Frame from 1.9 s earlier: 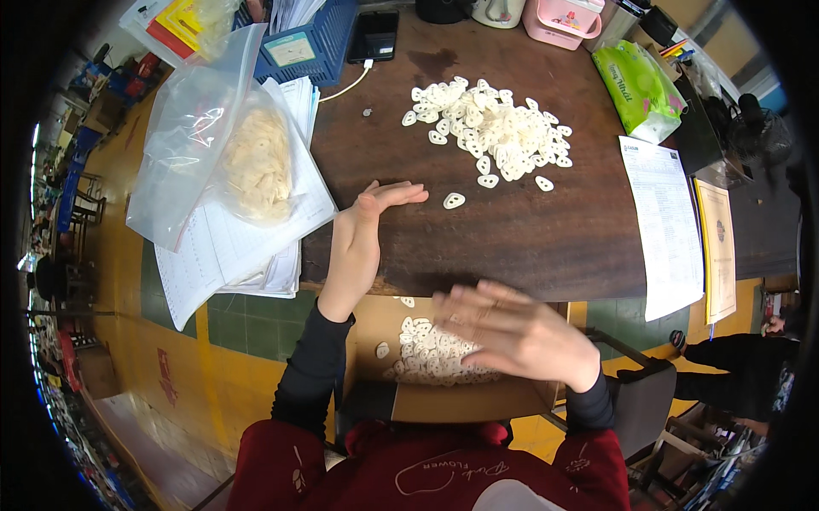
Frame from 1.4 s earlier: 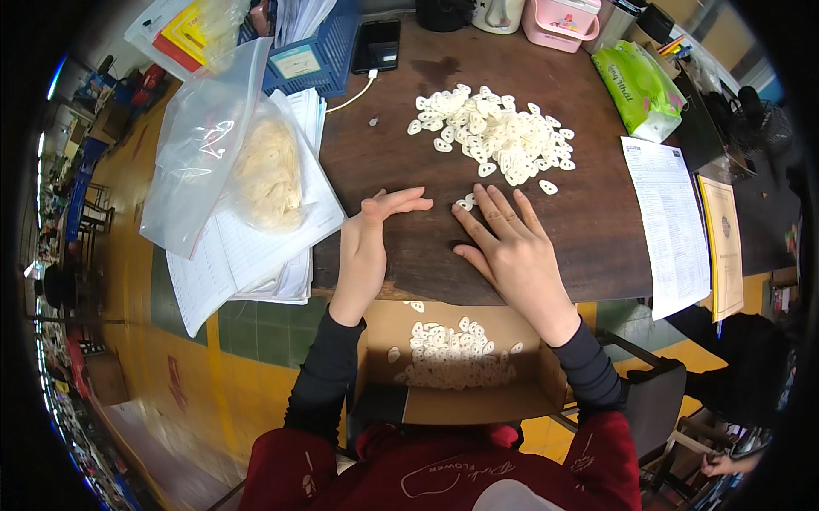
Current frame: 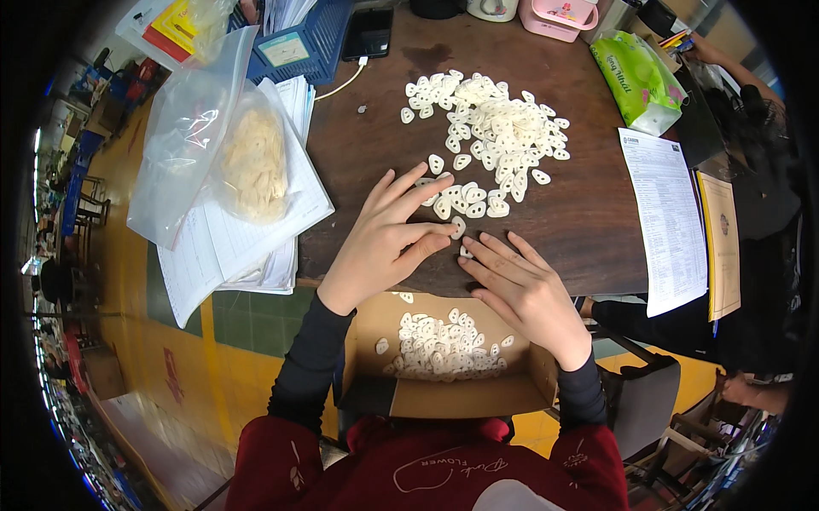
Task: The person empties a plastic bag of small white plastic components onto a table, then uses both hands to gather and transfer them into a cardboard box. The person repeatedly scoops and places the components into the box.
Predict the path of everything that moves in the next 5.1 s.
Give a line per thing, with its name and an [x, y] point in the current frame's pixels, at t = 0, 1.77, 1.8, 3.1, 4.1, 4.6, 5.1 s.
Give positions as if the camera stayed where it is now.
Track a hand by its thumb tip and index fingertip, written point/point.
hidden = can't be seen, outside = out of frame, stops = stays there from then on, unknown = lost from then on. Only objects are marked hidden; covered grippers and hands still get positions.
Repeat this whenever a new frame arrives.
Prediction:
left hand: [441, 243]/[453, 233] [437, 208]/[439, 169] [446, 210]/[446, 170] [439, 273]/[452, 216] [430, 281]/[444, 227] [461, 224]/[471, 163] [398, 235]/[420, 182]
right hand: [475, 294]/[464, 255] [455, 359]/[431, 313] [459, 370]/[435, 326] [473, 306]/[466, 253] [467, 283]/[454, 236] [477, 365]/[456, 324] [432, 310]/[412, 260]

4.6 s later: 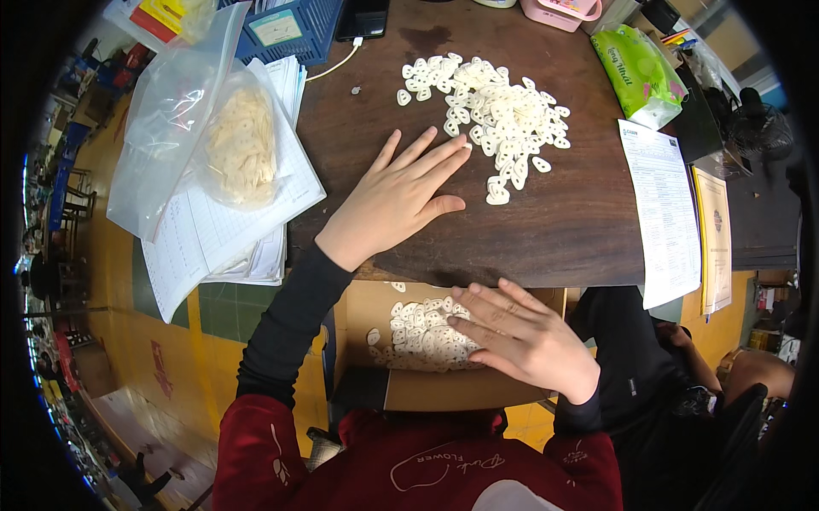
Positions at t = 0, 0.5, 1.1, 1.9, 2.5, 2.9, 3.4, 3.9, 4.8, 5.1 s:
left hand: [457, 211]/[469, 149] [397, 221]/[416, 166] [463, 254]/[479, 196] [456, 253]/[472, 201] [427, 282]/[440, 201] [404, 207]/[392, 125] [461, 213]/[470, 158] [430, 231]/[432, 162] [454, 216]/[445, 134] [503, 170]/[504, 118]
right hand: [474, 357]/[454, 315] [428, 300]/[408, 248] [493, 268]/[489, 220] [506, 285]/[497, 245] [465, 276]/[456, 223] [418, 337]/[402, 285] [490, 347]/[481, 308] [456, 272]/[446, 222] [460, 288]/[459, 224] [461, 393]/[437, 342]

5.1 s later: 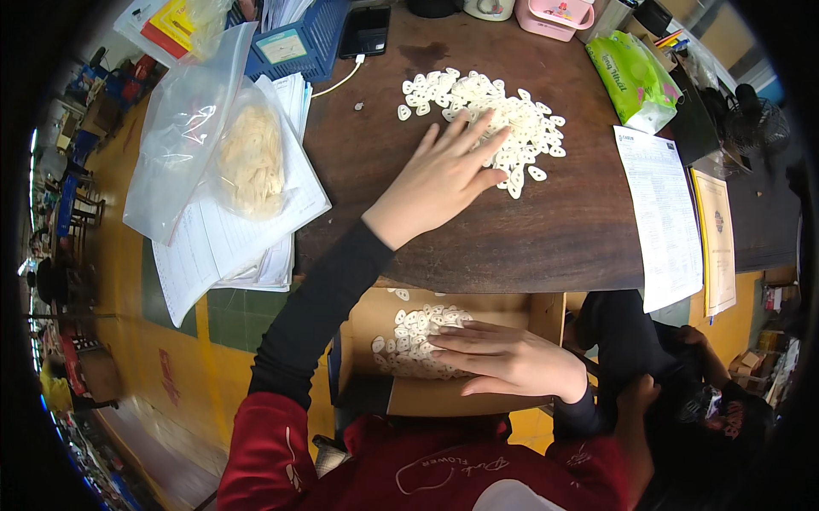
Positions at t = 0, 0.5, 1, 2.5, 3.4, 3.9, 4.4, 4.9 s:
left hand: [500, 180]/[500, 129] [446, 254]/[460, 200] [429, 241]/[437, 205] [436, 210]/[428, 162] [469, 265]/[478, 206] [503, 209]/[520, 165] [449, 254]/[468, 198] [452, 253]/[467, 200]
right hand: [461, 396]/[439, 347] [499, 277]/[496, 234] [493, 273]/[490, 225] [458, 345]/[437, 295] [489, 325]/[485, 274] [456, 365]/[436, 323] [497, 257]/[500, 207] [494, 299]/[490, 248]

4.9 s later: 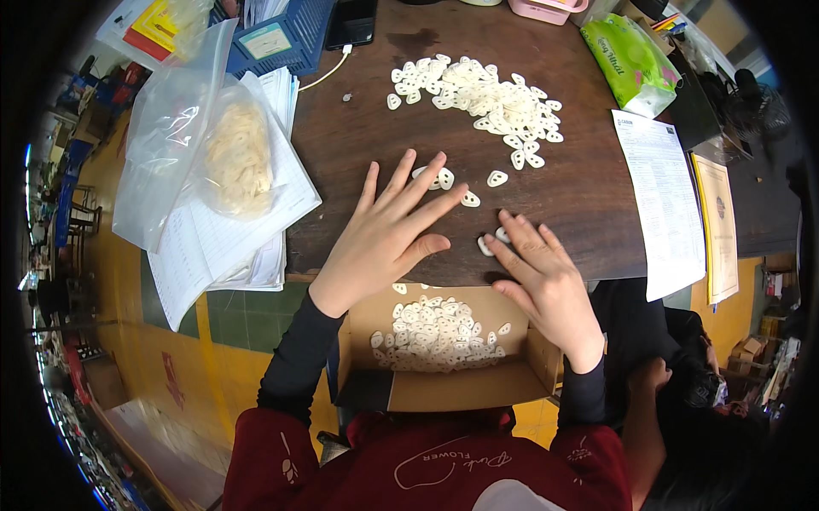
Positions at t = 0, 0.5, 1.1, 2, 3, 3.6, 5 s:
left hand: [448, 245]/[463, 189] [434, 223]/[447, 186] [409, 197]/[426, 168] [430, 131]/[420, 92] [439, 225]/[454, 177] [446, 251]/[455, 219] [434, 230]/[434, 197]
right hand: [494, 291]/[487, 239] [464, 258]/[458, 204] [442, 266]/[431, 206] [442, 258]/[437, 204] [480, 264]/[467, 218] [496, 298]/[485, 256] [476, 319]/[455, 273]

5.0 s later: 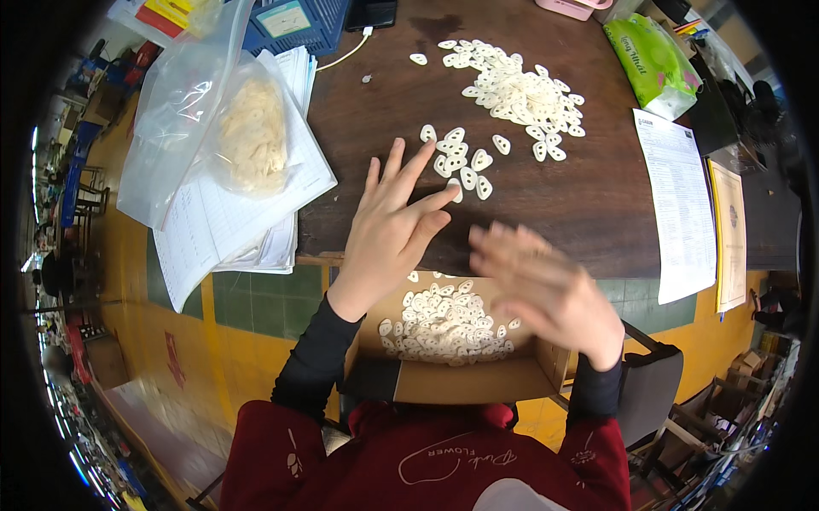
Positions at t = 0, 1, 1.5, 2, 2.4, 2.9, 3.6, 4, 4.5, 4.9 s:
left hand: [452, 218]/[453, 185] [445, 202]/[450, 167] [456, 208]/[453, 175] [456, 191]/[448, 140] [446, 188]/[433, 131] [379, 151]/[385, 129] [422, 192]/[392, 121] [463, 154]/[461, 105] [494, 210]/[509, 155] [461, 199]/[466, 170]
right hand: [490, 311]/[471, 263] [460, 297]/[443, 244] [485, 217]/[473, 166] [490, 287]/[468, 240] [475, 266]/[460, 214] [442, 208]/[435, 148] [454, 204]/[454, 136] [471, 367]/[448, 307] [521, 322]/[519, 264] [490, 244]/[486, 200]

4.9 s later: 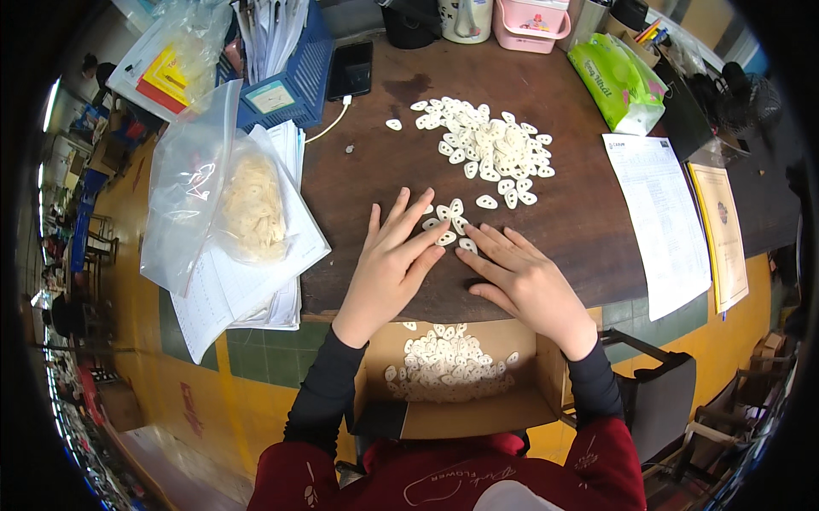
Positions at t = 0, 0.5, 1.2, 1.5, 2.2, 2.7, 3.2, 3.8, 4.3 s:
white plastic two-hole piece: [426, 208] [422, 207] [422, 207] [422, 207] [422, 207] [441, 215] [442, 220] stops
left hand: [443, 253]/[446, 224] [441, 262]/[440, 246] [443, 266]/[443, 250] [418, 250]/[433, 245] [420, 233]/[417, 216] [439, 255]/[434, 224] [436, 258]/[437, 227] stops
right hand: [475, 290]/[466, 251] [478, 299]/[463, 257] [487, 320]/[464, 287] [470, 359]/[444, 324] [450, 255]/[439, 211] [493, 318]/[474, 274] [508, 288]/[507, 247] [482, 332]/[470, 301] [493, 242]/[486, 199]

